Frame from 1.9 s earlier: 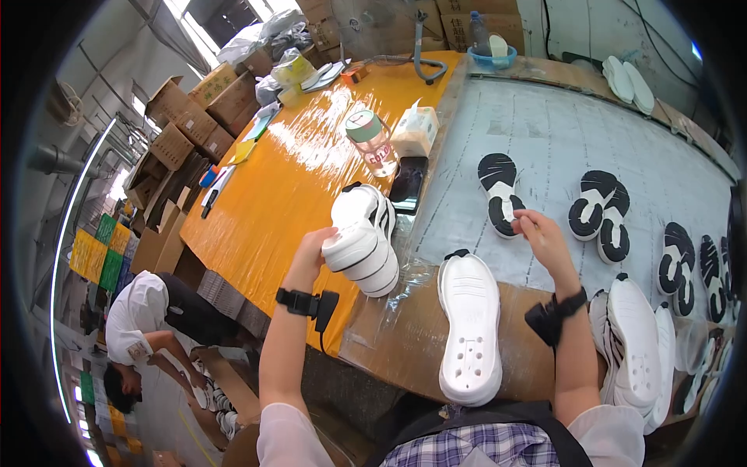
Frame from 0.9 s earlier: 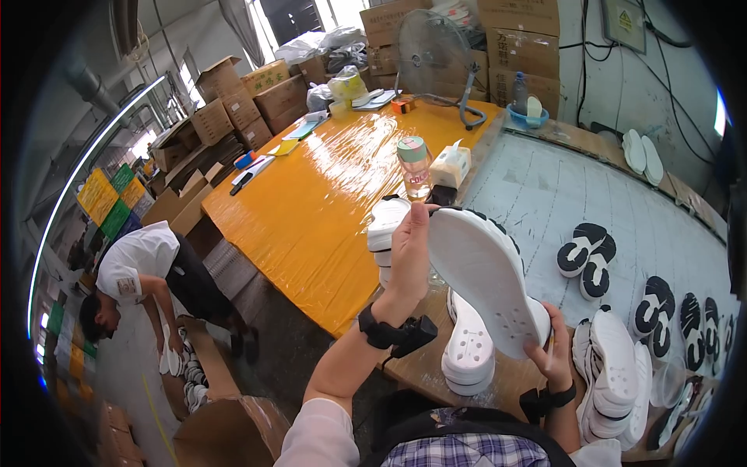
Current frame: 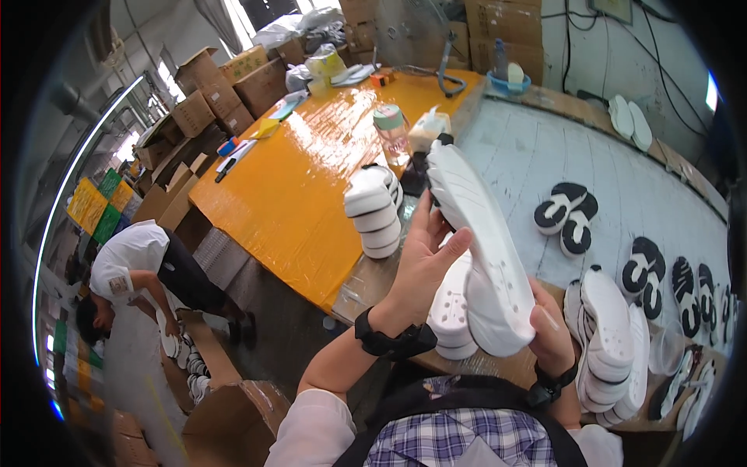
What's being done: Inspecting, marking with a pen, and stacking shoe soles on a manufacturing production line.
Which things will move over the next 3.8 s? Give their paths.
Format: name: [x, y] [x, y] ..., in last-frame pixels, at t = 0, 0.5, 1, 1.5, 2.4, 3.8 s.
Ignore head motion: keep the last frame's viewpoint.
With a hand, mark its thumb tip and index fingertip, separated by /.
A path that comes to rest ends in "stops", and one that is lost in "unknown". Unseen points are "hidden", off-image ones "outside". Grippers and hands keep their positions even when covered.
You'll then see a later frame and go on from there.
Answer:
white and black shoe sole: [481, 245] [465, 281] [466, 272] [473, 285] stops
white and black shoe sole: [366, 189] [366, 189] [372, 188] [359, 172] [379, 185] [379, 186]
white and black shoe sole: [559, 207] [559, 207] [559, 207] [559, 207] [551, 199] [493, 240]
left hand: [464, 229]/[441, 189] [455, 271]/[441, 246] [376, 217]/[361, 202] [373, 232]/[358, 221] [400, 243]/[397, 236] [405, 189]/[453, 208]
right hand: [527, 309]/[510, 269] [482, 315]/[491, 285] [492, 310]/[494, 289] [494, 308]/[495, 287] [530, 224]/[544, 201] [528, 268]/[550, 237]

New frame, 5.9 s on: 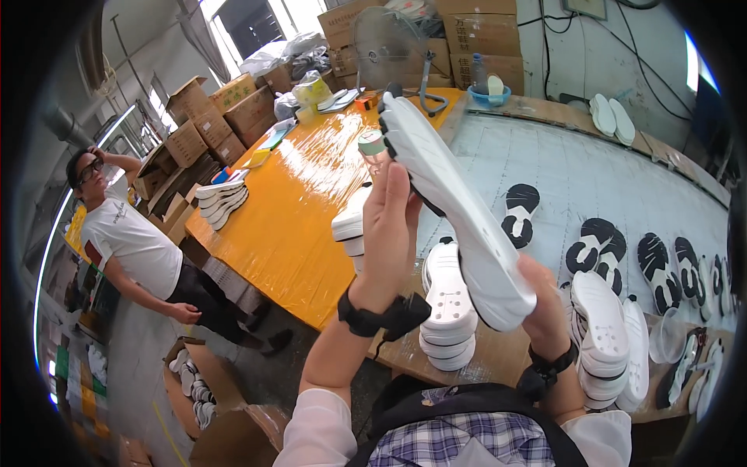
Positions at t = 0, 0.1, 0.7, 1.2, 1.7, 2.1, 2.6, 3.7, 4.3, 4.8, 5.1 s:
white and black shoe sole: [458, 210] [449, 204] [344, 179] [361, 202] stops
white and black shoe sole: [519, 215] [519, 215] [519, 215] [516, 209] [488, 217] [490, 256] [491, 228] [488, 291] stops
white and black shoe sole: [588, 245] [588, 245] [588, 245] [588, 245] [588, 245] [588, 245] [588, 245] [518, 197] [511, 244] [558, 222] [527, 198]
thin silver marking pen: hidden [545, 291] [544, 243] [548, 258] [552, 277] [555, 294] [558, 307] hidden hidden hidden [604, 305]
left hand: [393, 170]/[407, 149] [414, 197]/[426, 179] [334, 180]/[335, 168] [330, 199]/[331, 197] [409, 180]/[408, 160] [413, 192]/[455, 206] [475, 250]/[466, 218] [457, 200]/[422, 169] [445, 159]/[485, 197] [545, 199]/[542, 147] [511, 204]/[466, 174]
right hand: [520, 265]/[502, 248] [514, 278]/[510, 240] [531, 226]/[519, 222] [491, 246]/[506, 217] [547, 276]/[539, 241] [531, 285]/[546, 246] [531, 339]/[545, 238] [587, 237]/[554, 218] [545, 281]/[564, 247] [570, 283]/[561, 257] [582, 295]/[579, 228]

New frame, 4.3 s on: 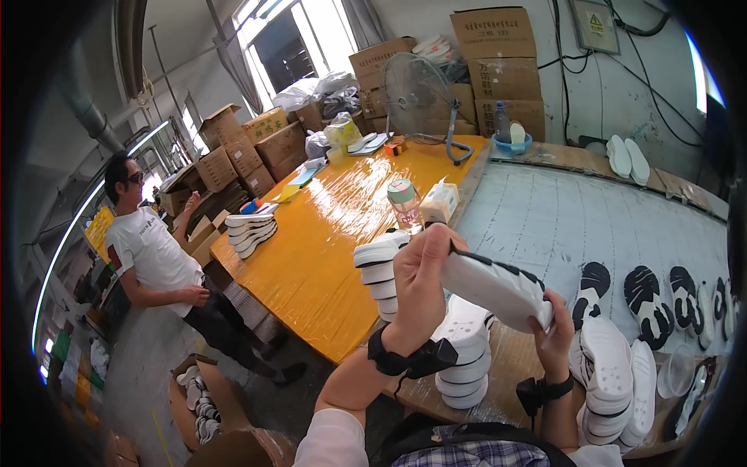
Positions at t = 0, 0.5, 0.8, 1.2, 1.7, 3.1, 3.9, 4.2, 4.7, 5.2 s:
white and black shoe sole: [495, 287] [535, 271] [513, 252] [453, 288] [463, 328] hidden hidden hidden hidden hidden
stack of white shoe soles: [463, 361] [463, 361] [463, 361] [463, 361] [453, 355] [464, 393] [474, 376] [469, 380] [473, 379] [495, 380]
thin silver marking pen: hidden hidden [566, 336] [551, 345] hidden hidden hidden hidden hidden hidden
left hand: [434, 230]/[463, 254] [495, 257]/[504, 219] [489, 257]/[462, 232] [443, 289]/[461, 291] [460, 331]/[469, 321] [412, 391]/[426, 391] [431, 418]/[439, 406] [434, 413]/[433, 404] [434, 404]/[441, 388] [446, 415]/[435, 392]
right hand: [531, 319]/[546, 290] [549, 320]/[543, 298] [542, 327]/[549, 275] [534, 325]/[523, 298] [482, 367]/[490, 345] [521, 384]/[513, 378] [543, 374]/[532, 366] [535, 364]/[530, 355] [522, 375]/[527, 348] [540, 386]/[549, 363]

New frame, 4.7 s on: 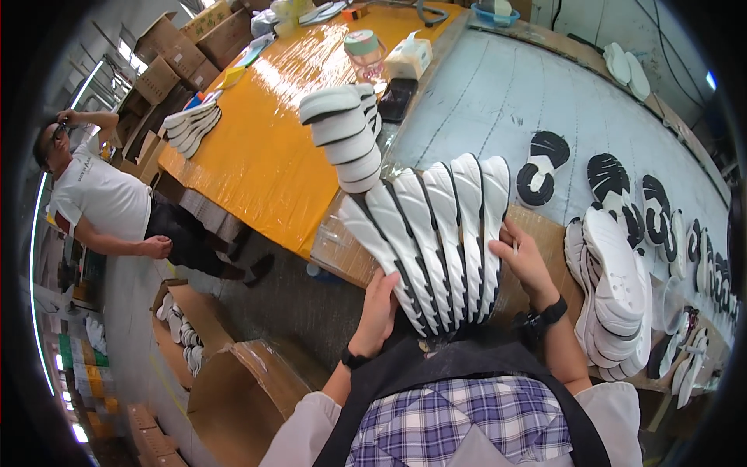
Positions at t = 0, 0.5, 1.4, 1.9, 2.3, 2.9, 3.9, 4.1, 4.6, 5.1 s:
stack of white shoe soles: [434, 243] [459, 245] [224, 214] [247, 101] [247, 101] [247, 101] [247, 101] [247, 101] hidden hidden
white and black shoe sole: [542, 168] [542, 168] [542, 168] [531, 163] [546, 164] [454, 245] [481, 260] [473, 266] [505, 300] [515, 256]
thin silver marking pen: hidden hidden [312, 233] [518, 171] hidden hidden hidden hidden hidden [601, 268]
left hand: [394, 273]/[401, 255] [409, 286]/[394, 259] [238, 264]/[257, 238] [242, 137]/[254, 136] [262, 214]/[268, 208] [358, 178]/[378, 170] [476, 278]/[473, 232] [455, 246]/[467, 249] [499, 300]/[503, 325] [493, 197]/[528, 218]
right hand: [489, 242]/[494, 213] [509, 258]/[518, 234] [296, 273]/[273, 235] [485, 176]/[507, 155] [525, 186]/[549, 164] [504, 289]/[508, 240] [495, 279]/[501, 243] [492, 281]/[500, 249] [502, 289]/[510, 252] [620, 336]/[596, 251]

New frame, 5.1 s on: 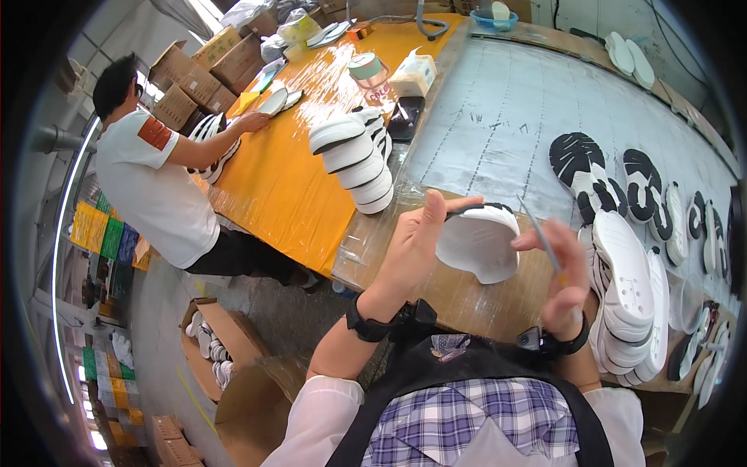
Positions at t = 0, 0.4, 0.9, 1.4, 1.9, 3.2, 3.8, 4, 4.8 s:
white and black shoe sole: [479, 241] [480, 239] [476, 238] [474, 228] [462, 267] [489, 304] stops
white and black shoe sole: [582, 175] [582, 175] [582, 175] [582, 175] [579, 167] [538, 223] [519, 284] [528, 290] [567, 263]
thin silver marking pen: [540, 237] [513, 278] [550, 275] [544, 285] hidden hidden [560, 298] [567, 299] [576, 314]
left hand: [431, 188]/[481, 205] [435, 187]/[481, 204] [377, 153]/[420, 159] [464, 242]/[483, 232] [453, 286]/[448, 277] [505, 225]/[498, 182] [475, 264]/[495, 252] [488, 257]/[507, 281] [543, 228]/[553, 236]
right hand: [568, 299]/[540, 225] [485, 265]/[485, 256] [529, 280]/[524, 246] [520, 273]/[513, 236] [569, 195]/[583, 177] [549, 244]/[533, 236] [535, 286]/[542, 254] [541, 289]/[548, 261] [560, 293]/[569, 281]

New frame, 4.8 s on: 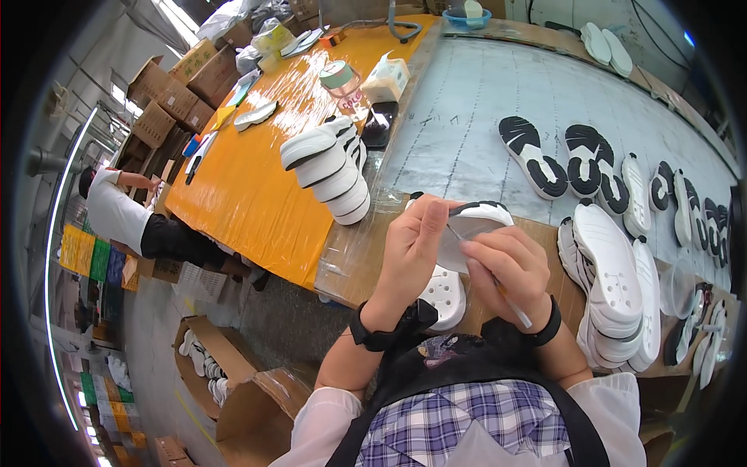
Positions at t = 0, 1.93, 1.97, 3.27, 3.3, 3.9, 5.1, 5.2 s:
white and black shoe sole: [439, 286] [360, 298] [355, 293] [345, 286] stops
white and black shoe sole: [473, 231] [321, 279] [318, 274] [325, 254] stops
white and black shoe sole: [532, 158] [532, 158] [532, 158] [474, 257] [475, 247] [447, 254] [476, 318] [476, 318]
white and black shoe sole: [582, 160] [582, 160] [582, 160] [582, 160] [582, 160] [582, 160] [473, 270] [483, 275]
thin silver marking pen: [490, 277] [474, 245] [486, 219] hidden hidden [530, 261] [554, 293] [556, 295]
left hand: [439, 202]/[463, 210] [320, 295]/[318, 274] [317, 288]/[312, 269] [405, 230]/[423, 206] [411, 231]/[421, 196] [442, 258]/[455, 248] [372, 205]/[420, 215] [394, 216]/[437, 237]
right hand: [475, 259]/[474, 245] [454, 246]/[440, 222] [476, 209]/[469, 189] [516, 286]/[505, 260] [519, 285]/[503, 263] [501, 246]/[504, 213] [530, 303]/[527, 257] [528, 292]/[535, 246]

